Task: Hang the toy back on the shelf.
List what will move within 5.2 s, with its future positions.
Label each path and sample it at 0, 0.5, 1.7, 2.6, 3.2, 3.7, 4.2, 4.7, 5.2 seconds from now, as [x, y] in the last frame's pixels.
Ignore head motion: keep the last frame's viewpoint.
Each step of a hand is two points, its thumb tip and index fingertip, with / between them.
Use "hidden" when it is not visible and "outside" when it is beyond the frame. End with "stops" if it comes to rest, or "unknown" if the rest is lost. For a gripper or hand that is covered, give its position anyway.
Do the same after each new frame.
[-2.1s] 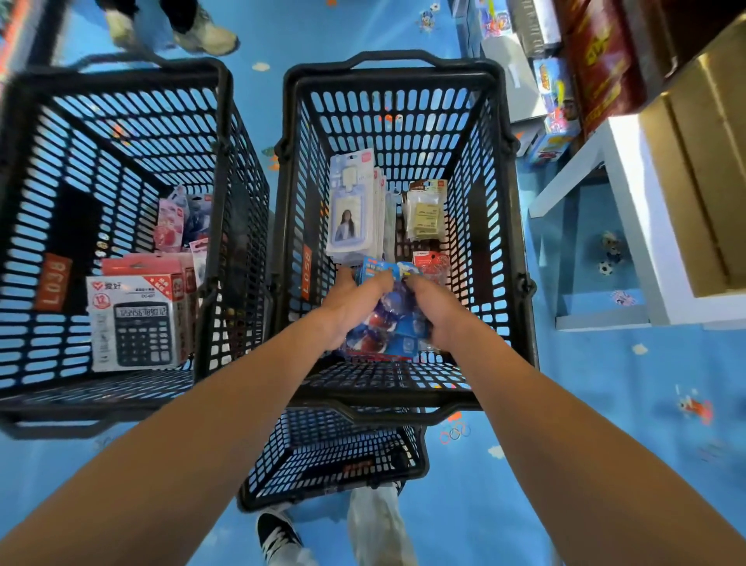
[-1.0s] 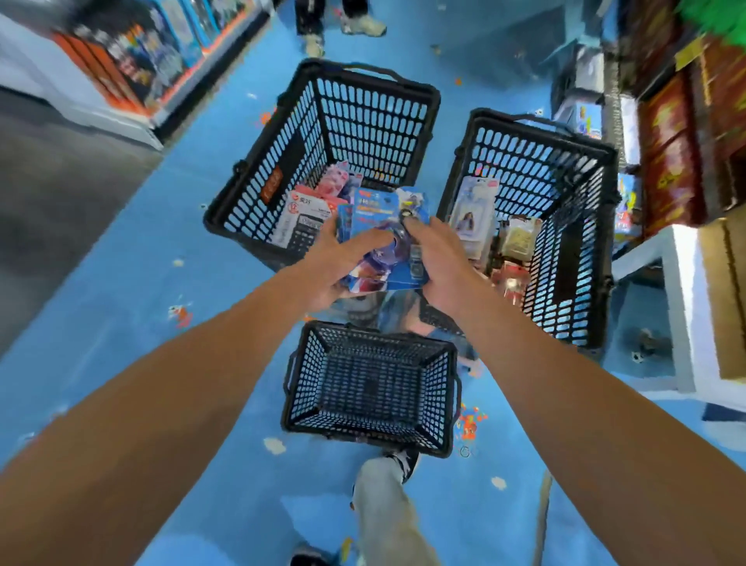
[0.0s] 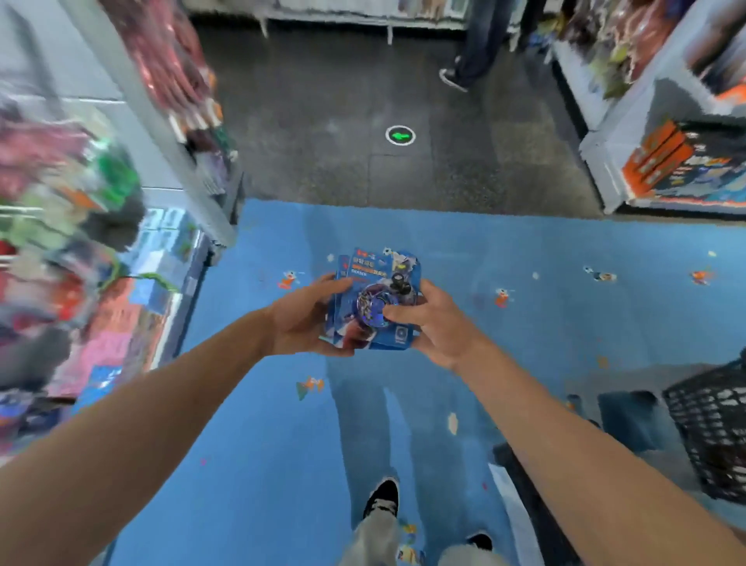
blue toy blister pack: [381, 300] outside hidden hidden hidden hidden hidden hidden hidden
left hand: [356, 289]/[361, 288] outside unknown
right hand: [381, 316]/[381, 291] outside unknown

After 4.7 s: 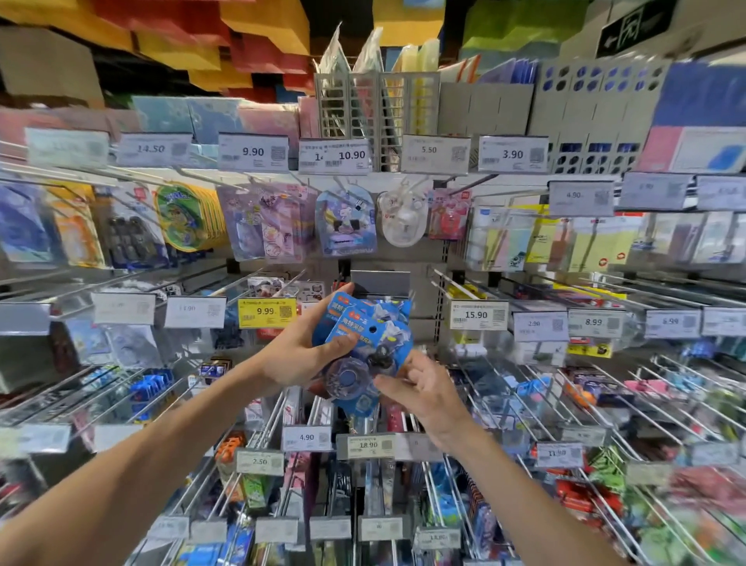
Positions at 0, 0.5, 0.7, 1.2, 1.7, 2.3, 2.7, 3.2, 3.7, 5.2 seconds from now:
blue toy blister pack: [364, 356] [424, 381] [403, 357] [392, 343] [385, 330] [384, 311] [384, 311] hidden hidden hidden
blue toy blister pack: [337, 357] [338, 378] [343, 380] [344, 371] [352, 356] [365, 351] [388, 375] [389, 347] [383, 330] [436, 351]
11.90 price tag holder: [380, 284] [378, 285] [379, 285] [378, 284] [378, 286] [377, 284] [379, 284] [380, 285] [381, 288] [413, 318]
left hand: [354, 337]/[350, 285] [351, 386]/[351, 284] [352, 394]/[351, 283] [348, 386]/[349, 285] [352, 384]/[350, 289] [362, 348]/[351, 286] [368, 345]/[353, 287] [362, 343]/[351, 287] [362, 351]/[351, 291] outside
right hand: [373, 379]/[379, 365] [439, 380]/[431, 368] [417, 359]/[407, 351] [411, 346]/[409, 355] [401, 339]/[411, 344] [360, 404]/[369, 389] [407, 372]/[416, 382] [408, 351]/[419, 365] [405, 340]/[411, 342] outside

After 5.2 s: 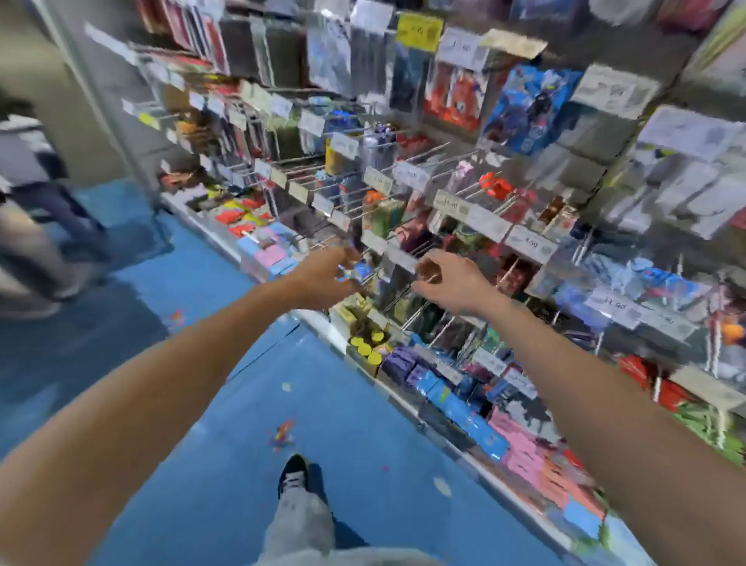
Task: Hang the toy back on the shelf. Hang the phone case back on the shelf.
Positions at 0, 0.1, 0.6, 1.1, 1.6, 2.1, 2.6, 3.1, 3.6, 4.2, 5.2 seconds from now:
left hand: [355, 285]/[354, 263] [308, 321]/[303, 302] outside unknown
right hand: [413, 283]/[421, 275] [372, 315]/[379, 303] outside unknown

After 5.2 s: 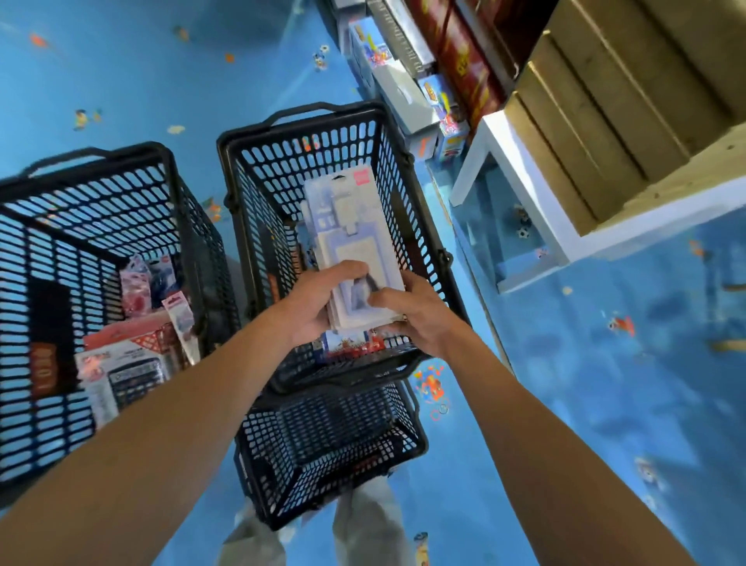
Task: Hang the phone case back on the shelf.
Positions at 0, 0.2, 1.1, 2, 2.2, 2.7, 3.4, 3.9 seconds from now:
lavender card case pack with portrait: [356, 247] [372, 264] outside hidden hidden hidden hidden hidden
stack of lavender card case packs: [317, 251] [327, 266] outside hidden hidden hidden hidden hidden
left hand: [368, 274]/[368, 282] [385, 300]/[375, 296] outside unknown
right hand: [368, 304]/[367, 280] [381, 338]/[378, 306] outside unknown

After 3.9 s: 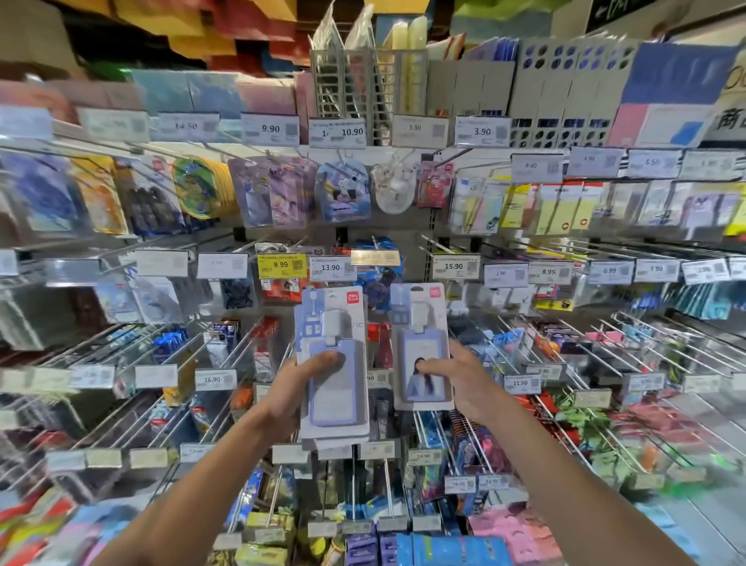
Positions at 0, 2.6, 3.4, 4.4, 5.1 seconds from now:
lavender card case pack: [333, 362] [444, 267] [451, 266] [465, 322] [442, 311]
lavender card case pack: hidden hidden hidden [397, 253] [417, 259]
stack of lavender card case packs: [335, 391] [477, 265] [477, 262] [430, 244] [449, 249]
left hand: [339, 359]/[343, 356] [451, 265]/[457, 268] [454, 250]/[449, 257] [398, 220]/[417, 234] [431, 236]/[433, 243]
right hand: [416, 366]/[418, 347] [453, 320]/[452, 325] [450, 288]/[464, 272] [463, 345]/[462, 324] [442, 323]/[446, 325]

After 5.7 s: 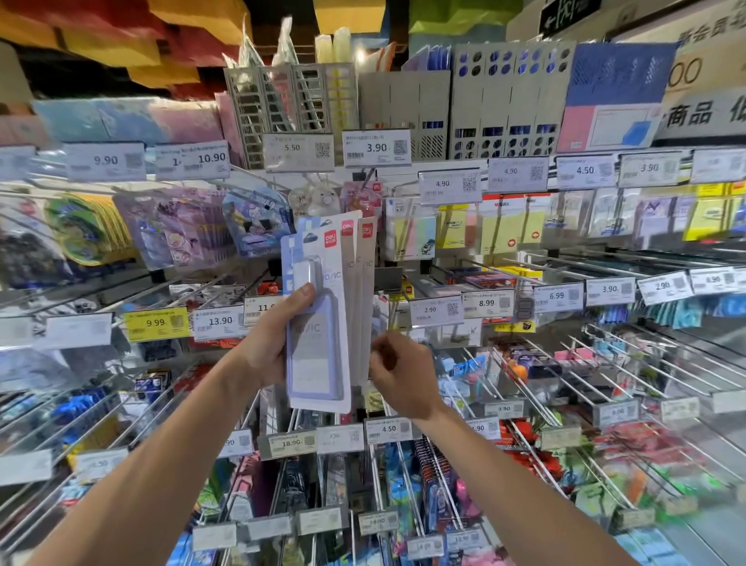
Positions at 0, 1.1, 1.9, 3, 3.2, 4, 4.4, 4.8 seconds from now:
lavender card case pack: [317, 317] [402, 376] [382, 359] hidden hidden hidden hidden hidden
lavender card case pack with portrait: hidden [314, 305] [317, 306] [326, 309] [324, 305] [394, 344] [382, 372] [380, 363]
stack of lavender card case packs: [359, 303] [351, 305] [353, 304] [363, 303] [364, 289] [310, 296] [317, 291] [319, 295]
left hand: [319, 292]/[345, 302] [311, 280]/[340, 291] [320, 282]/[351, 296] [333, 285]/[350, 307] [336, 285]/[352, 307] [283, 266]/[336, 278] [293, 270]/[339, 276] [296, 272]/[340, 279]
right hand: [377, 347]/[373, 348] [398, 408]/[403, 377] [377, 376]/[377, 363] [366, 319]/[376, 342] [318, 350]/[361, 325] [411, 373]/[403, 376] [391, 401]/[390, 410] [392, 390]/[395, 408]

